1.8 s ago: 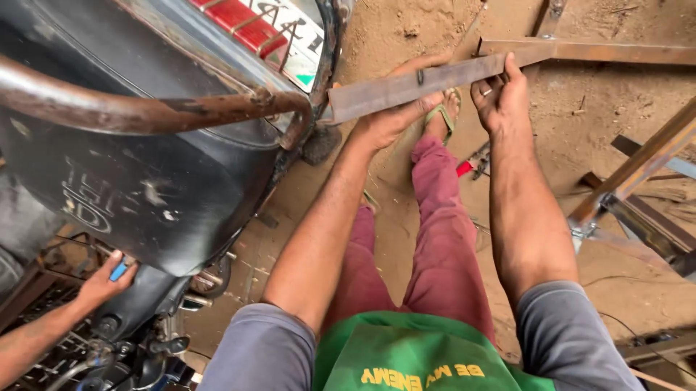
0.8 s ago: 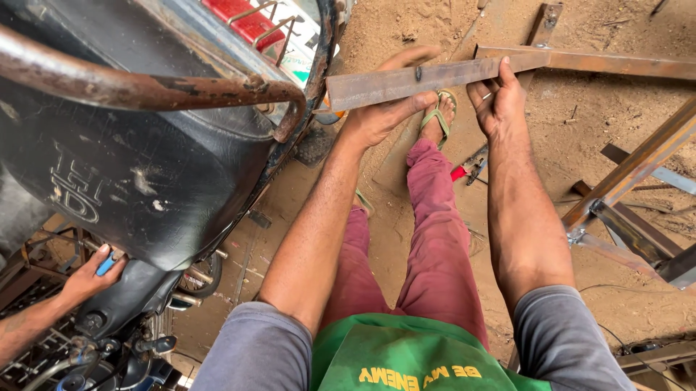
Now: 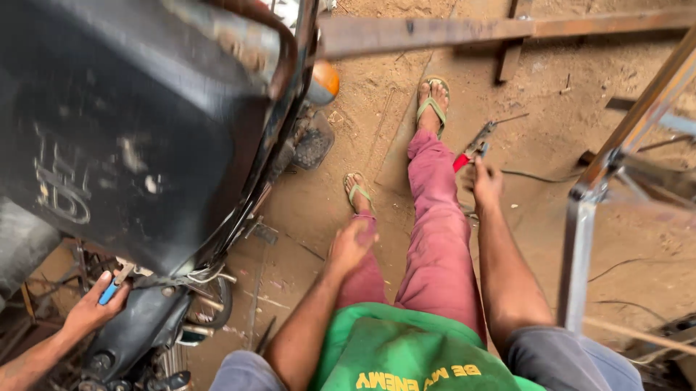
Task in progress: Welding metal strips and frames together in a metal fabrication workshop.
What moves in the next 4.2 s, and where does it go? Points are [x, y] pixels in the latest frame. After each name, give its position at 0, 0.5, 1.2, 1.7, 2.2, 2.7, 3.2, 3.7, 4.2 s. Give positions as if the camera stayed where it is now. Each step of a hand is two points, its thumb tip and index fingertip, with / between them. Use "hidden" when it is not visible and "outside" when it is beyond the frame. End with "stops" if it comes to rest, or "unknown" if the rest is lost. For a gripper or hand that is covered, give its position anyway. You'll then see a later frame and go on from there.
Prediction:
red-handled welding electrode holder: [471, 151] [471, 151] [476, 146] [397, 254] outside [172, 378] [167, 374] [157, 384] [162, 378]
left hand: [377, 234]/[367, 219] [341, 295]/[314, 268] [351, 288]/[320, 268] [336, 295]/[320, 287] outside outside [240, 348]/[238, 343] [242, 341]/[241, 337] [244, 340]/[244, 335]
right hand: [477, 158]/[473, 165] [435, 232]/[439, 237] [454, 156]/[466, 158] [406, 259]/[412, 255] outside/[250, 382] [219, 385]/[211, 366] [217, 380]/[205, 362] [211, 386]/[193, 374] [215, 381]/[199, 366]

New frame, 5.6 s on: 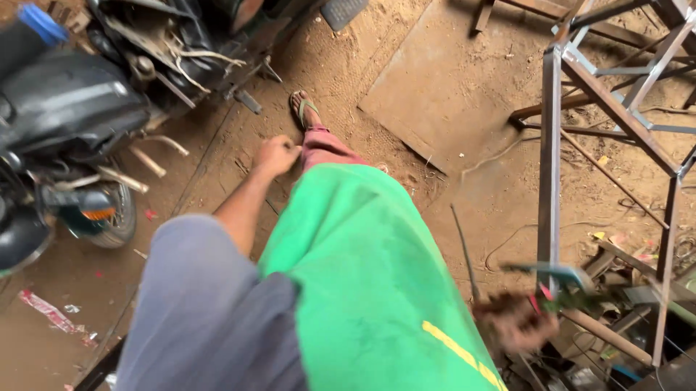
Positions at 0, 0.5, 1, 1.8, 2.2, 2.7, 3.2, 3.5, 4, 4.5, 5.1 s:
red-handled welding electrode holder: [557, 299] [610, 364] [583, 334] [570, 313] [566, 308] [553, 308] [556, 307] [556, 307] [558, 310] [584, 348] outside
left hand: [300, 150]/[292, 147] [343, 177]/[332, 173] [318, 194]/[308, 193] [329, 186]/[318, 183] [326, 190]/[316, 188] [318, 192]/[309, 188] [322, 187]/[312, 184] [316, 197]/[307, 195] [322, 188]/[312, 187] [301, 150]/[292, 150] [291, 110]/[283, 111]
right hand: [534, 304]/[548, 306] [597, 367]/[609, 374] [571, 323]/[581, 325] [554, 307]/[569, 304] [559, 299]/[561, 289] [545, 299]/[547, 292] [479, 274]/[477, 271] [502, 283]/[505, 277] [567, 312]/[560, 295] [595, 338]/[586, 344] outside

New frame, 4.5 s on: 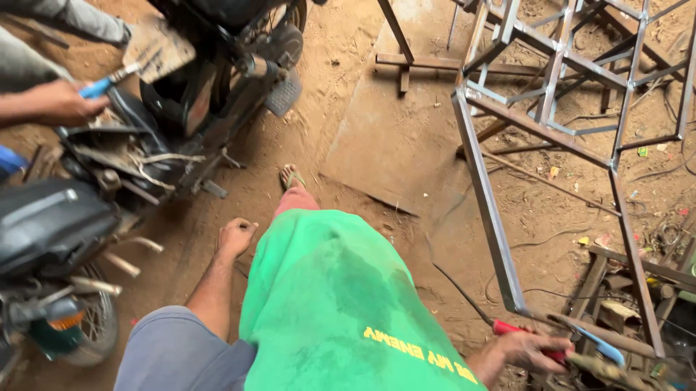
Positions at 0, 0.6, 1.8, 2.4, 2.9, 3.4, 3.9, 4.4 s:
red-handled welding electrode holder: [571, 357] [410, 31] outside [293, 81] [197, 56] [190, 41] [188, 42] [212, 48]
left hand: [256, 226]/[249, 227] [240, 193]/[235, 195] [303, 229]/[305, 235] [242, 252]/[244, 258] [241, 306]/[246, 307] [243, 300]/[250, 302] [249, 303]/[254, 305] [267, 320]/[269, 319]
right hand: [569, 342]/[567, 351] [395, 50]/[405, 33] outside [297, 95]/[296, 65] [212, 75]/[203, 50] [209, 57]/[191, 33] [206, 59]/[189, 35] [196, 70]/[195, 36]

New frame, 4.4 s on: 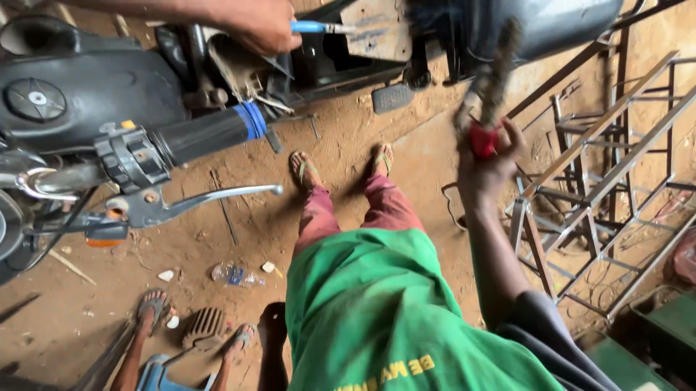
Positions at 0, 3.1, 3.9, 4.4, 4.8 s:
red-handled welding electrode holder: [488, 117] [497, 112] [479, 96] stops
left hand: [283, 301]/[283, 299] [379, 237]/[371, 241] unknown
right hand: [462, 129]/[501, 113] [501, 123]/[485, 127] [484, 106]/[472, 110] stops

